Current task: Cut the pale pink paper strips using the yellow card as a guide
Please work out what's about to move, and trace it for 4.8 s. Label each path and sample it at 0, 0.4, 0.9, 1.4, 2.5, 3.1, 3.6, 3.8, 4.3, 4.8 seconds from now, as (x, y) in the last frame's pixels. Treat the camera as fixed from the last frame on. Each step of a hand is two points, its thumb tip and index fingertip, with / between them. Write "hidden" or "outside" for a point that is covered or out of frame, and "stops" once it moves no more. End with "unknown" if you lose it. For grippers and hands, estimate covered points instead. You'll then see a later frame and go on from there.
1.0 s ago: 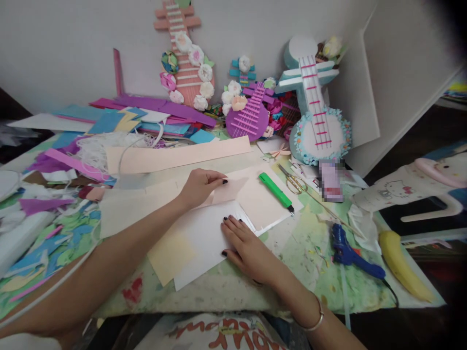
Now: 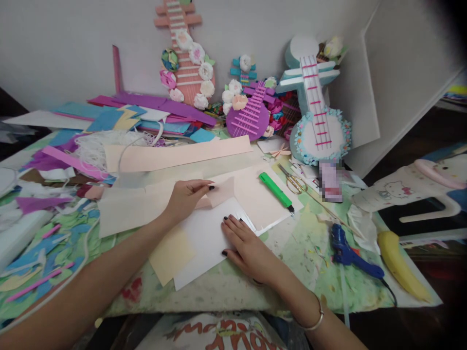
green utility knife: (276, 192) (276, 192) (276, 192) (276, 192) (280, 179) hidden hidden hidden hidden hidden
large pale pink and translucent paper sheet: (179, 185) (179, 185) (179, 185) (179, 185) (179, 185) (179, 185) (183, 182) (183, 179) stops
small pale pink paper piece: (220, 193) (225, 192) (232, 191) (234, 191) (227, 204) stops
left hand: (211, 186)/(213, 185) (217, 183)/(222, 182) (230, 180)/(235, 182) (228, 180)/(234, 181) (214, 226)/(215, 223) (215, 225)/(211, 207) (218, 221)/(212, 206) (220, 217)/(217, 201) (222, 211)/(218, 206) (218, 202)/(222, 197)
right hand: (226, 250)/(221, 225) (225, 251)/(220, 225) (225, 251)/(220, 225) (226, 250)/(221, 225) (281, 183)/(280, 172) (275, 169)/(273, 163) (259, 159)/(264, 153) (261, 155)/(263, 155) (264, 152)/(264, 152) (263, 157)/(266, 159)

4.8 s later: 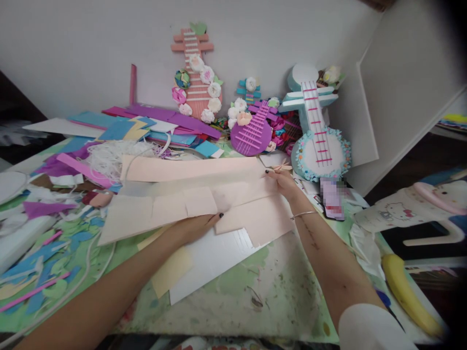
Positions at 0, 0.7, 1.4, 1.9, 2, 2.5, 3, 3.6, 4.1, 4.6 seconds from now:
yellow card: (167, 267) (167, 267) (167, 267) (167, 267) (167, 267) (167, 267) (167, 267) (167, 267) (167, 267) (160, 261)
small pale pink paper piece: (230, 221) (230, 221) (230, 221) (230, 221) (230, 221) (230, 221) (230, 221) (218, 230) (214, 202) (213, 193)
left hand: (219, 215)/(223, 210) (221, 215)/(223, 210) (221, 214)/(220, 209) (212, 251)/(223, 236) (202, 216)/(207, 218) (168, 164)/(167, 157) (157, 160)/(155, 152) (162, 159)/(161, 151) (175, 165)/(175, 160) (179, 278)/(189, 250)
right hand: (265, 171)/(268, 174) (266, 170)/(271, 174) (266, 171)/(270, 173) (265, 176)/(268, 177) (265, 176)/(268, 176) (266, 211)/(260, 202) (235, 228)/(229, 218) (233, 230)/(230, 225) (223, 186)/(225, 184) (221, 181)/(218, 176)

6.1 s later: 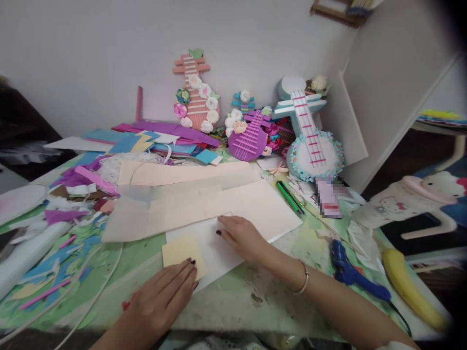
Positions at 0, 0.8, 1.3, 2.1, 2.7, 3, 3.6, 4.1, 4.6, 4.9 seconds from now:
yellow card: (183, 260) (259, 197) (253, 219) (251, 226) stops
left hand: (188, 287)/(199, 278) (264, 266)/(265, 255) (255, 267)/(250, 244) (244, 246)/(244, 234) (244, 247)/(244, 234) (243, 247)/(244, 234) (244, 247)/(243, 234) (243, 247)/(251, 236) stops
right hand: (220, 231)/(216, 221) (270, 204)/(267, 202) (264, 214)/(258, 210) (263, 222)/(258, 218) (262, 223)/(258, 220) (263, 223)/(259, 220) (264, 226)/(259, 220) (264, 229)/(259, 220) stops

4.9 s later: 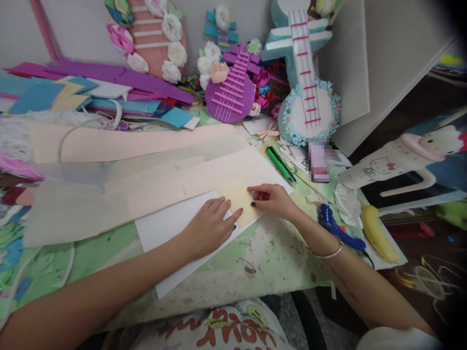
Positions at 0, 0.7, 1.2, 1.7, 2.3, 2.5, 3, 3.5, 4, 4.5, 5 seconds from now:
green utility knife: (279, 164) (279, 164) (281, 164) (288, 141) (281, 163) (276, 170) (276, 174) stops
left hand: (232, 223)/(241, 211) (235, 222)/(237, 207) (248, 212)/(242, 200) (247, 212)/(242, 195) (247, 211)/(243, 194) (247, 211)/(243, 194) (245, 210)/(244, 189) (245, 211)/(244, 190) stops
right hand: (252, 202)/(246, 191) (253, 203)/(246, 192) (282, 167)/(287, 161) (285, 150)/(292, 159) (274, 152)/(258, 158) (252, 168)/(255, 166) (258, 169)/(254, 167) stops

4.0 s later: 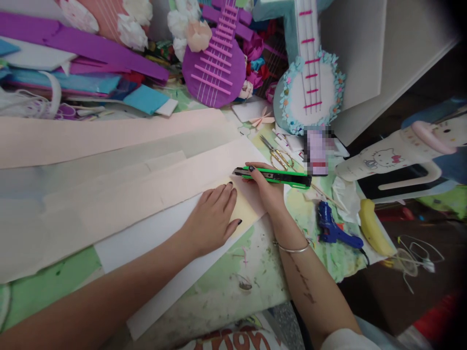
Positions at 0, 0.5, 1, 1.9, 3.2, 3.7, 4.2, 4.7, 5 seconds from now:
green utility knife: (274, 176) (273, 176) (273, 176) (275, 176) (275, 178) (268, 186) stops
right hand: (252, 168)/(248, 165) (251, 167)/(248, 165) (252, 167)/(249, 165) (254, 167)/(249, 166) (253, 167)/(248, 167) (244, 177)/(240, 171) (242, 179)/(238, 173) stops

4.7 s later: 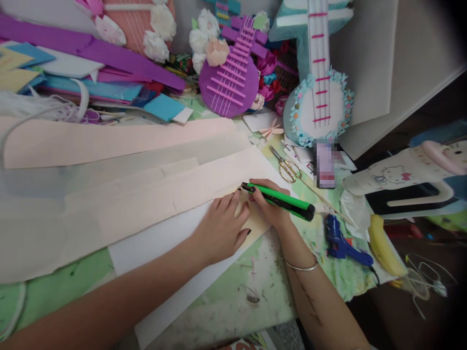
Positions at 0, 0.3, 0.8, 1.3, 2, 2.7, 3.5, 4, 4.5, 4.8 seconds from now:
green utility knife: (279, 199) (280, 200) (280, 200) (280, 201) (282, 200) (280, 200) (281, 207) stops

